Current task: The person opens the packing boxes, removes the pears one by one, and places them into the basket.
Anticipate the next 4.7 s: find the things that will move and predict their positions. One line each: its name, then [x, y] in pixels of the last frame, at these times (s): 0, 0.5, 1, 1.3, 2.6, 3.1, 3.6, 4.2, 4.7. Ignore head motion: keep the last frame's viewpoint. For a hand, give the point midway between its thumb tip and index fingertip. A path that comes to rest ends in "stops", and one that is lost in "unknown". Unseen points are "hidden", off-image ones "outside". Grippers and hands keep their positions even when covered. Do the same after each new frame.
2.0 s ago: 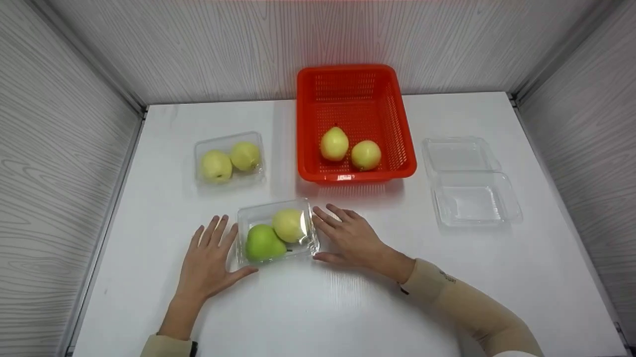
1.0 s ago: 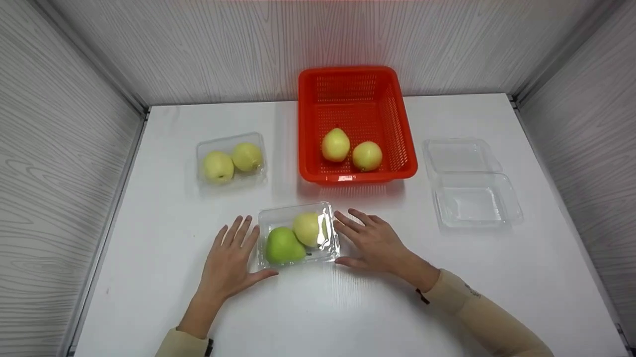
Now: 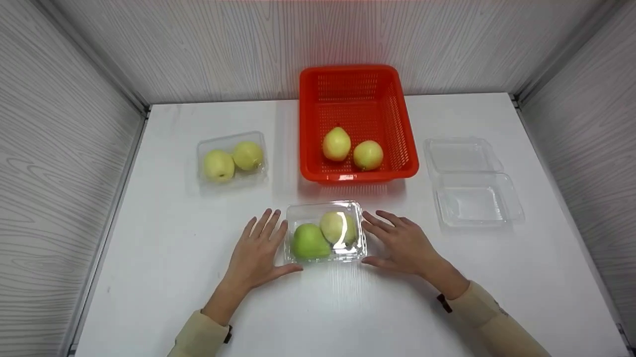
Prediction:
yellow pear: [338, 228] [349, 228] [350, 223] stops
right hand: [358, 236] [366, 237] [371, 234] [365, 234] [312, 253] [303, 255] stops

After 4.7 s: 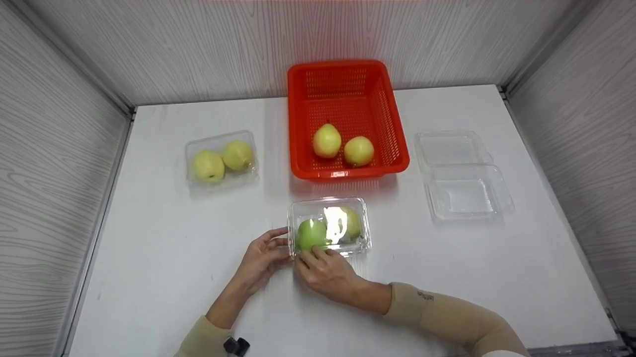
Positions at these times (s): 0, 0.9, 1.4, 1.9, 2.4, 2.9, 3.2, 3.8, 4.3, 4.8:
clear plastic clamshell box: [329, 227] [330, 226] [329, 225] [328, 223] [327, 221] [326, 220] [325, 220] [324, 221] [322, 221] [318, 221]
right hand: [298, 254] [296, 255] [295, 255] [297, 252] [295, 246] [295, 246] [296, 248] [314, 246] [329, 241] [342, 238]

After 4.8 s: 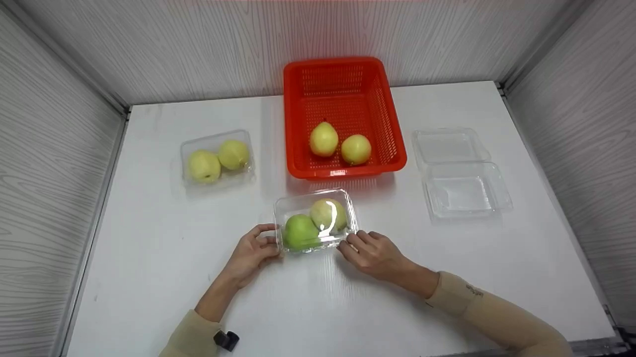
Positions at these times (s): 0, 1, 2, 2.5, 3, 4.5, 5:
left hand: [277, 234] [273, 232] [292, 252] [318, 253] [332, 248] stops

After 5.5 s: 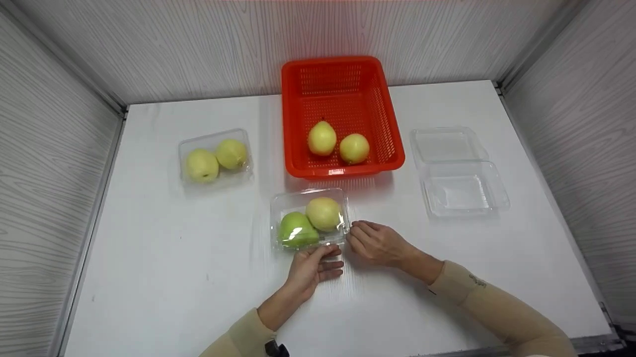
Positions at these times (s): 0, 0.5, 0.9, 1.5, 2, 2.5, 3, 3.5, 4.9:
left hand: [332, 243] [331, 243] [330, 243] [329, 243] [330, 243] [328, 244] [298, 245] [264, 235] [268, 219]
right hand: [346, 230] [346, 231] [343, 233] [343, 232] [344, 225] [346, 222] [346, 217] [345, 214] [341, 200]

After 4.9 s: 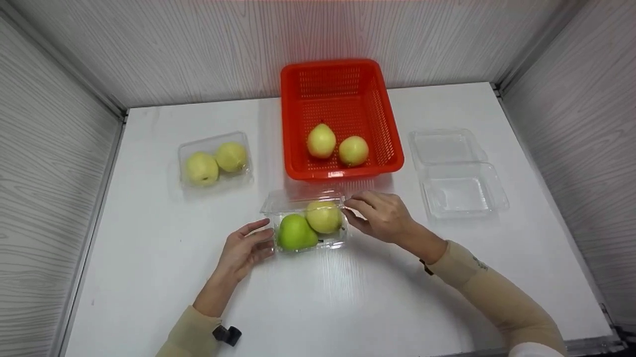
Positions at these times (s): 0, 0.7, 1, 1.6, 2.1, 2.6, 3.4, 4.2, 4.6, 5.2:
left hand: [267, 221] [269, 223] [268, 225] [264, 230] [262, 235] [260, 238] stops
right hand: [340, 202] [338, 191] [337, 187] [331, 177] [327, 166] [326, 160] [327, 168] [315, 203] [310, 213] [306, 219]

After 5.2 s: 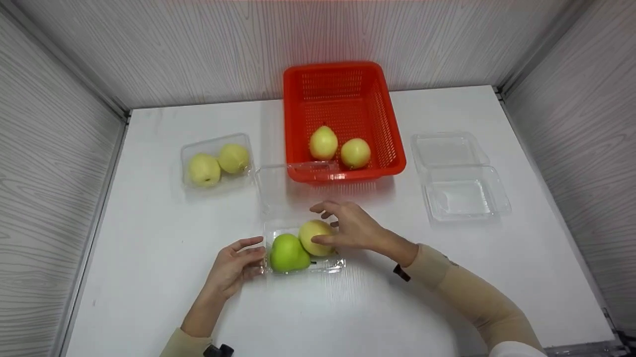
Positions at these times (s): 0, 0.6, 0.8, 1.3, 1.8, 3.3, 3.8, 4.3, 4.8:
yellow pear: [317, 237] [316, 236] [316, 236] [317, 239] [317, 235] [342, 195] [347, 155] [349, 122] [352, 122]
right hand: [308, 221] [306, 231] [305, 236] [306, 239] [307, 236] [337, 194] [341, 156] [343, 124] [344, 123]

